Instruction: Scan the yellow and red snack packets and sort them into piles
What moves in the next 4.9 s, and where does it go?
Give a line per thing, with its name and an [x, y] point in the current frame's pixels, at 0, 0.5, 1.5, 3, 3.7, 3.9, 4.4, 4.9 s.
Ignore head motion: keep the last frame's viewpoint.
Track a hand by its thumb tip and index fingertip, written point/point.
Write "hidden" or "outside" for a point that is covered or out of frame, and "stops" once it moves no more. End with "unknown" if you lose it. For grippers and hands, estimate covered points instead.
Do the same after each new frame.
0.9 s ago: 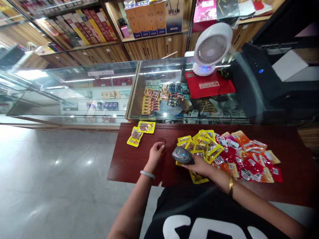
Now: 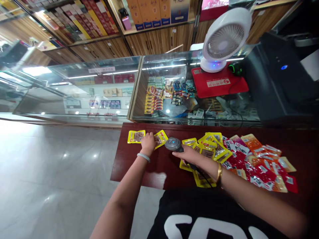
handheld barcode scanner: [173, 144] [179, 160] [184, 166] [191, 167] [202, 165] [200, 166] [195, 169] [198, 169]
yellow snack packet: [159, 139] [165, 144] [208, 158] stops
yellow snack packet: [136, 137] [136, 137] [136, 137] [175, 154] [190, 147] [188, 149] [180, 149] [155, 144]
left hand: [157, 141]/[152, 136] [163, 143]/[162, 145] [150, 142]/[146, 137] [175, 162]/[169, 158] [185, 150]/[183, 150] [183, 152]/[182, 149] [175, 152]/[174, 150] [180, 156]/[178, 155]
right hand: [171, 154]/[174, 153] [181, 171]/[180, 162] [185, 180]/[180, 166] [192, 181]/[187, 167] [201, 178]/[199, 168] [200, 178]/[197, 168] [196, 182]/[193, 169] [199, 182]/[195, 169]

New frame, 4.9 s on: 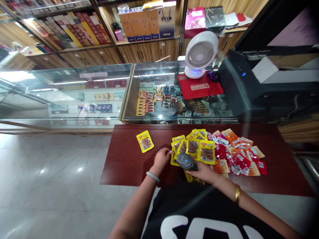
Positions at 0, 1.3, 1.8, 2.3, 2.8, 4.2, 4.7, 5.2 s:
handheld barcode scanner: [186, 161] [181, 157] [185, 156] [184, 155] [185, 156] [184, 157] [188, 156] [183, 156]
yellow snack packet: [176, 155] [142, 145] [136, 150] stops
yellow snack packet: hidden [178, 147] [179, 145] [166, 150] [141, 142] hidden hidden hidden
yellow snack packet: hidden hidden hidden [173, 157] [173, 157] [141, 141] stops
yellow snack packet: hidden hidden hidden [179, 141] [179, 141] [179, 141] [172, 148] [166, 154]
left hand: [170, 151]/[169, 151] [144, 150]/[140, 149] [179, 149]/[177, 149] [165, 153]/[163, 152] [148, 148]/[145, 147] [145, 143]/[142, 142] unknown
right hand: [187, 172]/[184, 162] [182, 168]/[180, 159] [185, 166]/[184, 158] [184, 165]/[182, 157] [185, 165]/[184, 158] [184, 166]/[183, 159] [188, 164]/[187, 158] [184, 166]/[182, 159]

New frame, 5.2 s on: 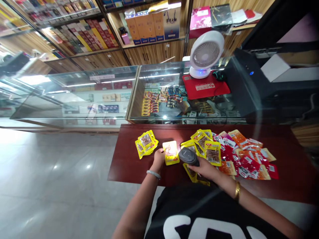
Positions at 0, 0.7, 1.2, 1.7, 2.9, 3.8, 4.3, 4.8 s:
handheld barcode scanner: [188, 156] [194, 166] [207, 163] [199, 165] [197, 168] [204, 162] [198, 165] [202, 165]
yellow snack packet: [189, 146] [189, 146] [193, 151] hidden [161, 159] [161, 159] hidden hidden
yellow snack packet: [170, 153] [152, 165] [151, 166] [151, 166] [151, 166] [151, 166] [151, 166] hidden
yellow snack packet: hidden [197, 183] [197, 183] [197, 183] [182, 166] [156, 155] [156, 155] hidden
yellow snack packet: hidden hidden hidden [192, 152] [192, 152] [191, 152] [177, 155] [160, 150]
left hand: [168, 151]/[166, 154] [149, 160]/[145, 160] [190, 155]/[185, 153] unknown
right hand: [188, 166]/[186, 159] [195, 179]/[191, 167] [207, 174]/[204, 164] [201, 177]/[197, 167] [199, 181]/[195, 171] [205, 172]/[203, 164] [199, 176]/[196, 166] [203, 178]/[200, 167]

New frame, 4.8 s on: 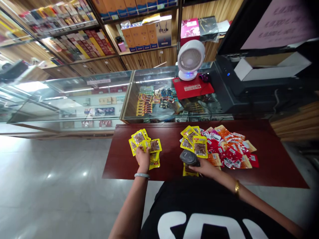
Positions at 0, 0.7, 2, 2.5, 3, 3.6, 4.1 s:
handheld barcode scanner: [188, 157] [199, 161] [200, 157] [195, 152] [189, 154] [204, 159] [197, 156]
yellow snack packet: [190, 171] [186, 159] [159, 143] hidden hidden hidden hidden
yellow snack packet: [189, 133] [189, 133] [191, 131] [176, 138] [172, 137] [165, 135] [165, 135]
yellow snack packet: hidden hidden hidden [191, 138] [191, 138] [193, 135] [181, 143]
left hand: [149, 148]/[144, 146] [183, 158]/[180, 154] [186, 132]/[183, 132] [165, 136]/[164, 138] unknown
right hand: [189, 168]/[187, 160] [200, 170]/[198, 164] [200, 165]/[199, 159] [195, 161]/[193, 154] [190, 163]/[188, 156] [204, 167]/[202, 159] [197, 165]/[194, 159]

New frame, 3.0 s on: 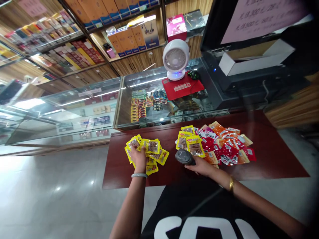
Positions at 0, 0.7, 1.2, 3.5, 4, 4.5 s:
handheld barcode scanner: [184, 157] [200, 160] [192, 157] [192, 156] [196, 157] [204, 154]
yellow snack packet: [163, 142] [154, 141] [154, 141] [154, 141] hidden hidden
yellow snack packet: [183, 140] [187, 136] [175, 145] [161, 133] stops
yellow snack packet: [195, 147] [195, 147] [195, 147] [181, 140] [162, 152] [161, 152]
right hand: [185, 166]/[183, 158] [200, 168]/[198, 160] [192, 167]/[190, 161] [192, 164]/[191, 157] [195, 165]/[194, 159] [202, 161]/[201, 156]

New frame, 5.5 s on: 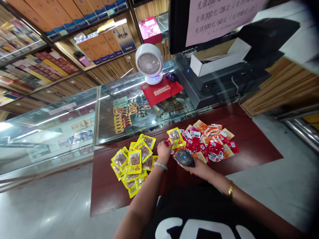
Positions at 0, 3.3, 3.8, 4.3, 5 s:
handheld barcode scanner: [184, 158] hidden hidden hidden [192, 158]

